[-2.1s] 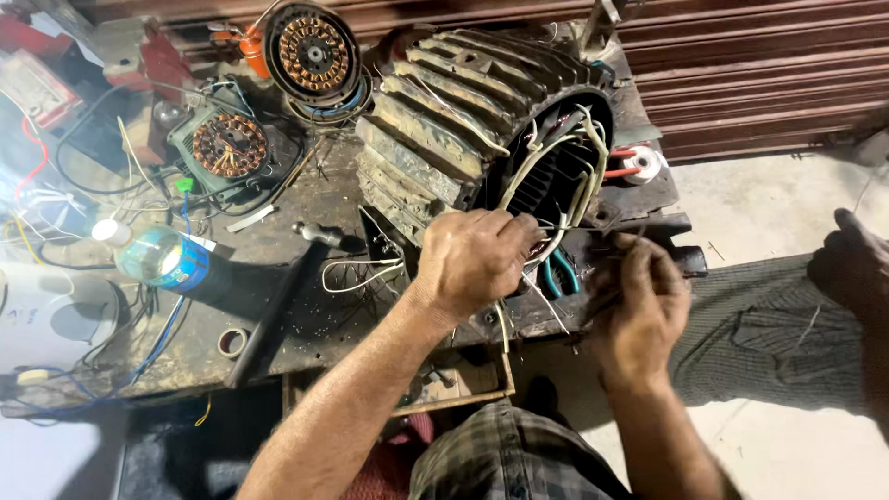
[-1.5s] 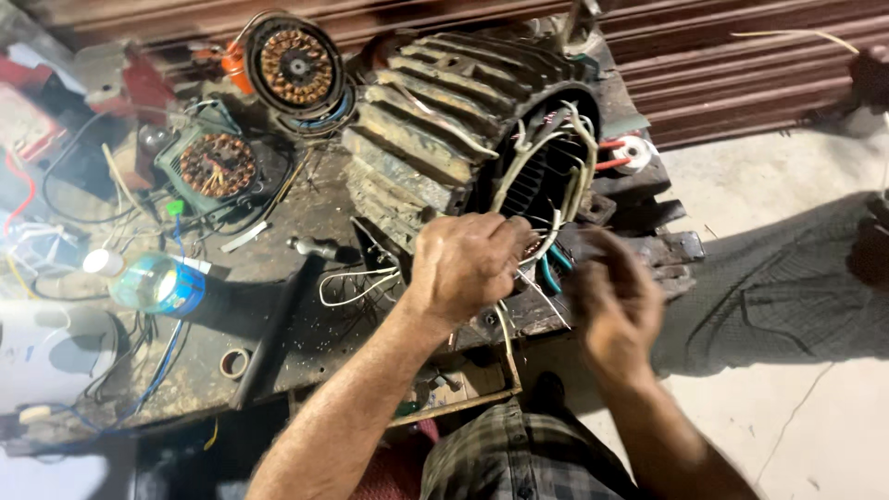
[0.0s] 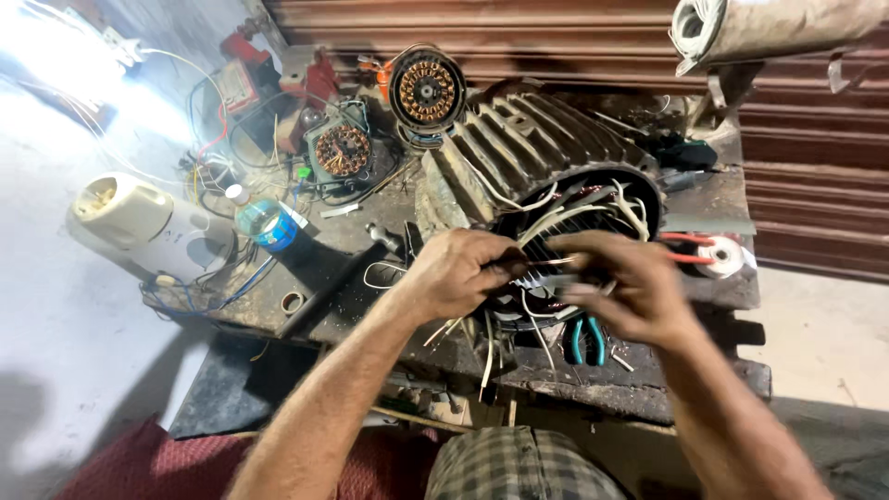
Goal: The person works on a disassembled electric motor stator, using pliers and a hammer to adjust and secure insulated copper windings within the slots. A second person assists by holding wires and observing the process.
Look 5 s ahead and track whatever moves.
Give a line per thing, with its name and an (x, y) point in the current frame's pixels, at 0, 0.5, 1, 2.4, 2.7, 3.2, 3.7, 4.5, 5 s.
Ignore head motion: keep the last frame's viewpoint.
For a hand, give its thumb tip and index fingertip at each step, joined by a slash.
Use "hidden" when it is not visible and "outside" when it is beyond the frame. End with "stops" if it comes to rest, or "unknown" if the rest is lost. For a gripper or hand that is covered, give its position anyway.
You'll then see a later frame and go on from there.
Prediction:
small metal scraping blade: (583, 282) (615, 294) (532, 340) (515, 322) (568, 383) (556, 394) (528, 348) (540, 353) (527, 413)
left hand: (514, 270)/(518, 263) (520, 282)/(529, 274) (478, 305)/(503, 301) (486, 301)/(510, 303) (480, 305)/(505, 306) (479, 288)/(510, 302) (471, 299)/(497, 302) (473, 291)/(500, 297) (484, 290)/(504, 301)
right hand: (567, 279)/(558, 239) (631, 291)/(621, 276) (536, 339)/(548, 299) (502, 324)/(534, 333) (538, 375)/(575, 379) (546, 372)/(574, 381) (520, 353)/(540, 355) (510, 346)/(561, 348) (542, 371)/(537, 372)

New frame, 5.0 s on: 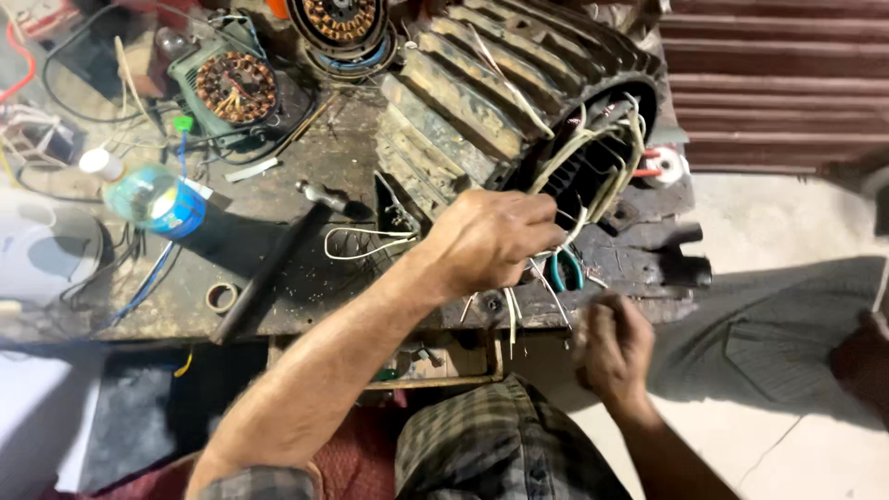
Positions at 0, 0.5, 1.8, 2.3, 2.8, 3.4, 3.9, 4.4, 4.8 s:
small metal scraping blade: (583, 347) (598, 368) (574, 228) (574, 229) (613, 239) (631, 309) (622, 319) (611, 337) (609, 325)
left hand: (524, 232)/(551, 239) (529, 238)/(550, 238) (545, 226)/(564, 218) (560, 223)/(567, 228) (547, 241)/(580, 223) (535, 247)/(566, 229) (528, 244)/(558, 237) (513, 198)/(516, 181) (493, 190)/(494, 174)
right hand: (592, 303)/(581, 304) (666, 311)/(621, 325) (595, 233)/(586, 220) (591, 234)/(584, 219) (613, 245)/(606, 223) (658, 264)/(637, 241) (660, 287)/(649, 252) (626, 343)/(600, 352) (624, 339)/(617, 321)

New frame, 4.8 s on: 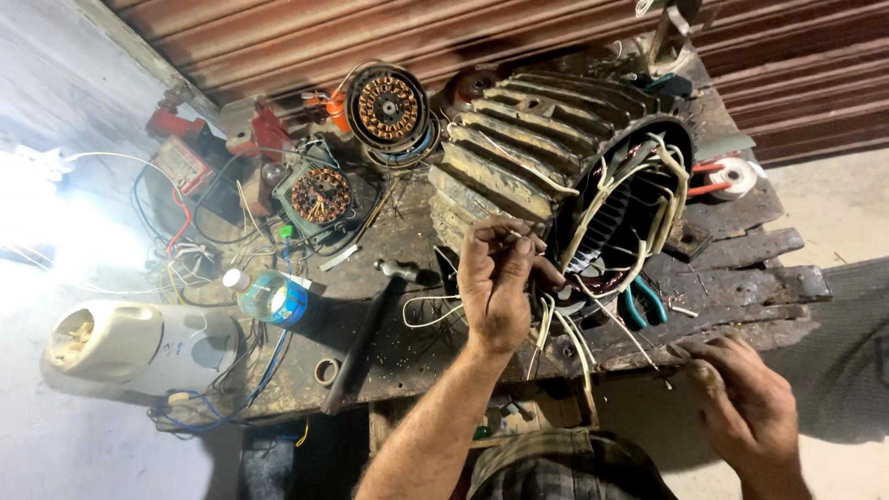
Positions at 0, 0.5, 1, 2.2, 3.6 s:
small metal scraping blade: (681, 356) (684, 323) (672, 333) (684, 336) (676, 379)
left hand: (522, 243)/(520, 229) (503, 295)/(499, 293) (540, 375)/(558, 373) (551, 299)/(591, 285) (592, 296)/(598, 264)
right hand: (699, 369)/(691, 350) (679, 333)/(686, 318) (673, 328)/(667, 322) (648, 342)/(691, 308) (680, 358)/(671, 340)

